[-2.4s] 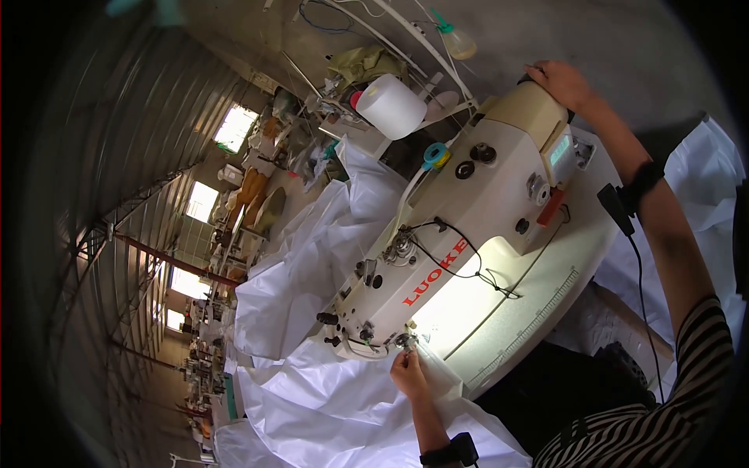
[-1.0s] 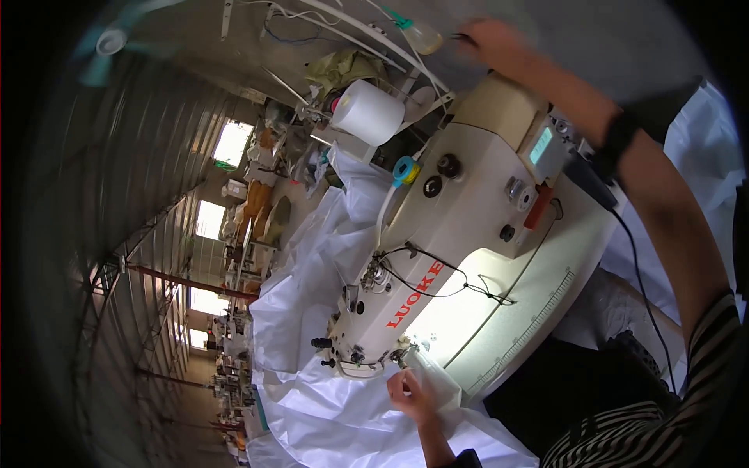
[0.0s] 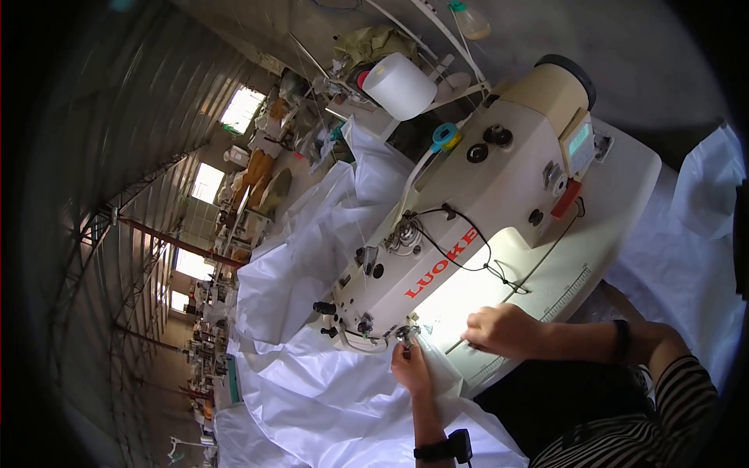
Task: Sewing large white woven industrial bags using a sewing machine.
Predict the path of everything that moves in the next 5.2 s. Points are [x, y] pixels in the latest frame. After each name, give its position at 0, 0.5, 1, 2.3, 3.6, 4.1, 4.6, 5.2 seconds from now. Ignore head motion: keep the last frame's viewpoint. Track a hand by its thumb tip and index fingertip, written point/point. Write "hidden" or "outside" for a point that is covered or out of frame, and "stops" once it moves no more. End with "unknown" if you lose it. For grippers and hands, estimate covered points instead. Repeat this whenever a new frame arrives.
metal thread snips: [472, 343] [463, 314] stops
right hand: [474, 345]/[476, 337] [472, 315]/[462, 305] [469, 314]/[464, 306] [466, 321]/[461, 306] stops

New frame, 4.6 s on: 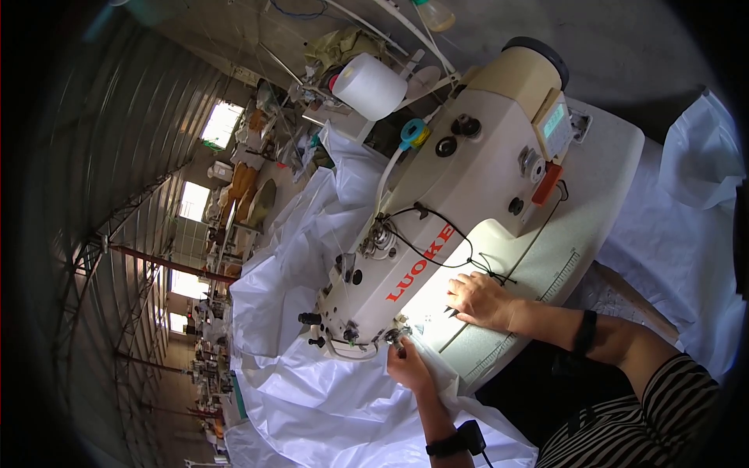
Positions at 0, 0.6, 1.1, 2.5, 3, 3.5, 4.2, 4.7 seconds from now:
metal thread snips: [454, 311] [454, 311] [454, 311] [454, 311] [455, 312] [475, 290] stops
left hand: [405, 340]/[407, 346] [404, 341]/[405, 344] [404, 341]/[407, 346] [403, 339]/[402, 340] [403, 336]/[404, 342] [407, 335]/[403, 336] [407, 346]/[402, 341] [434, 364]/[432, 360]
right hand: [459, 317]/[452, 302] [460, 316]/[451, 301] [460, 316]/[453, 301] [461, 315]/[453, 301] [457, 318]/[452, 303] [415, 330]/[411, 314] [421, 328]/[423, 324] [440, 358]/[444, 353]

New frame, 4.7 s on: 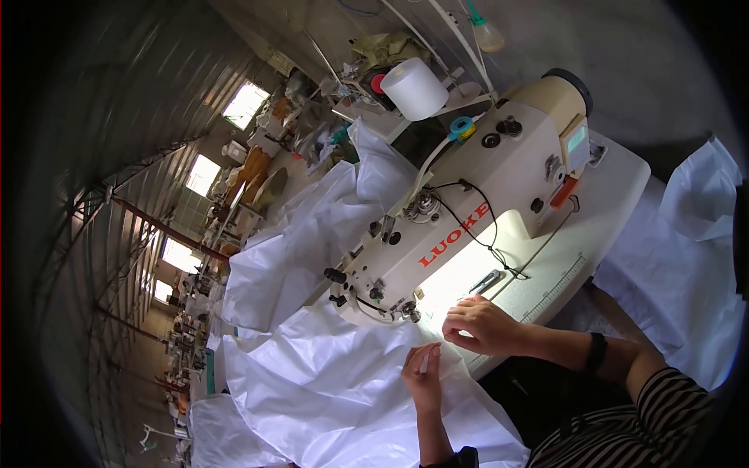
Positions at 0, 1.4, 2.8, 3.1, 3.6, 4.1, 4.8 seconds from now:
metal thread snips: [487, 282] [433, 311] [478, 271] stops
left hand: [438, 350]/[437, 345] [423, 327]/[423, 327] [409, 325]/[410, 325] [418, 326]/[419, 324] [412, 324]/[409, 334] [411, 324]/[403, 326] [413, 322]/[404, 326]
right hand: [449, 339]/[453, 335] [433, 319]/[434, 310] [550, 52]/[546, 46] [564, 73]/[559, 72] [476, 315]/[463, 311] [473, 292]/[463, 283] [462, 298]/[454, 289]

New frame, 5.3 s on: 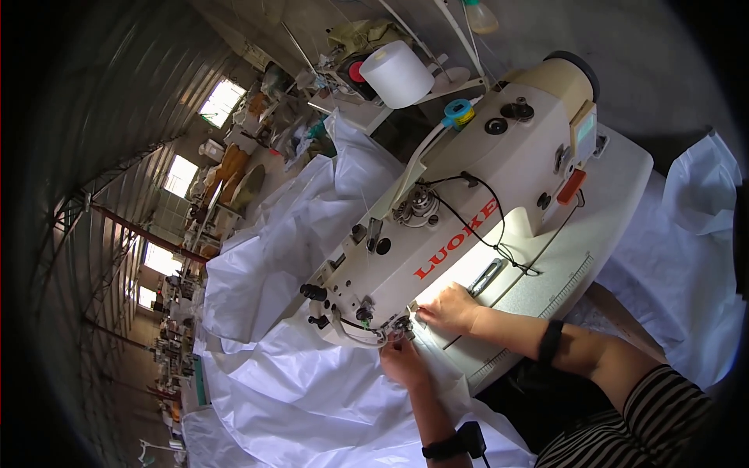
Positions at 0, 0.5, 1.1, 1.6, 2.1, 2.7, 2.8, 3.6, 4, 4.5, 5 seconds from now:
large white woven bag: [325, 400] [325, 400] [325, 400] [325, 400] [325, 400] [333, 411] [335, 410] [352, 413] [345, 422] [334, 412] [339, 425]
left hand: [403, 333]/[398, 331] [405, 335]/[398, 332] [405, 335]/[397, 331] [405, 331]/[398, 331] [403, 336]/[401, 332] [448, 365]/[435, 344] [446, 364]/[434, 343] [518, 428]/[492, 425] [513, 460]/[516, 458] [484, 425]/[484, 423] [468, 438]/[456, 431]
right hand: [420, 315]/[426, 312] [421, 317]/[420, 311] [420, 315]/[424, 311] [415, 326]/[414, 319] [421, 316]/[426, 311] [452, 319]/[453, 314] [449, 320]/[451, 315] [519, 392]/[508, 389] [480, 432]/[471, 437] [460, 386]/[467, 374] [468, 388]/[467, 363]

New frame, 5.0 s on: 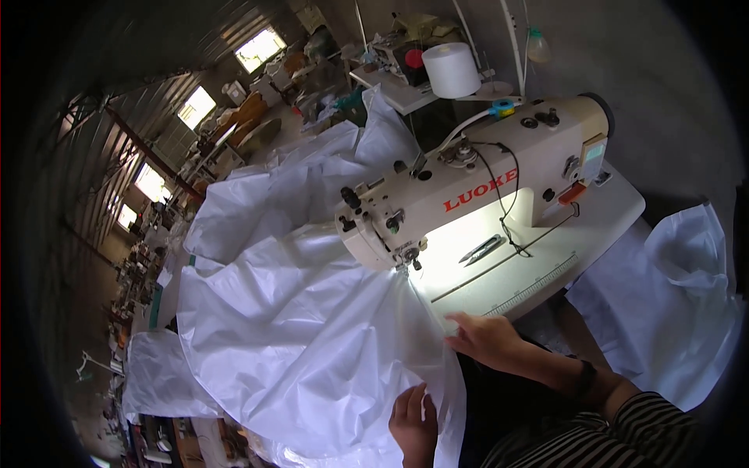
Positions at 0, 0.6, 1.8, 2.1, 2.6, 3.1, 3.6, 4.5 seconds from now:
large white woven bag: [318, 347] [322, 348] [317, 344] [314, 345] [320, 345] [302, 330] [305, 332] [295, 330]
left hand: [435, 398]/[426, 386] [464, 418]/[457, 415] [432, 386]/[424, 379] [424, 406]/[410, 395] [367, 439]/[343, 439] [330, 369]/[323, 365] [409, 351]/[401, 332] [413, 314]/[414, 292]
right hand: [449, 342]/[451, 320] [474, 406]/[472, 400] [457, 368]/[450, 341] [464, 375]/[454, 343] [460, 377]/[449, 350] [430, 317]/[418, 294] [443, 334]/[434, 312] [427, 309]/[426, 299]

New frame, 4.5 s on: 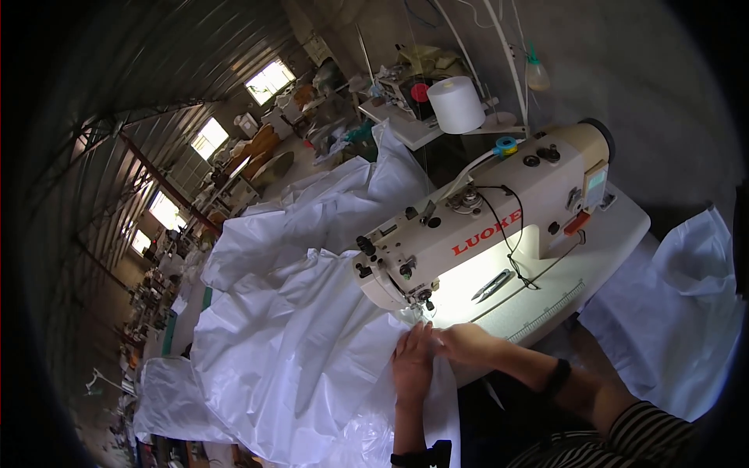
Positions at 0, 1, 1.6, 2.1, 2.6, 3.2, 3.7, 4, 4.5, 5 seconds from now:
large white woven bag: [314, 365] [309, 365] [326, 377] [289, 398] [339, 398] [327, 420] [341, 403] [342, 412] [346, 414] [349, 390]
left hand: [427, 348]/[428, 328] [427, 352]/[433, 335] [446, 461]/[440, 466] outside outside outside outside outside outside outside/[328, 467]
right hand: [440, 343]/[439, 333] [456, 314]/[460, 316] [453, 410]/[445, 404] [300, 439]/[302, 431] [477, 410]/[477, 402] [453, 450]/[439, 452] [586, 323]/[581, 307] [563, 418]/[547, 412] [558, 420]/[562, 430] [513, 390]/[513, 373]

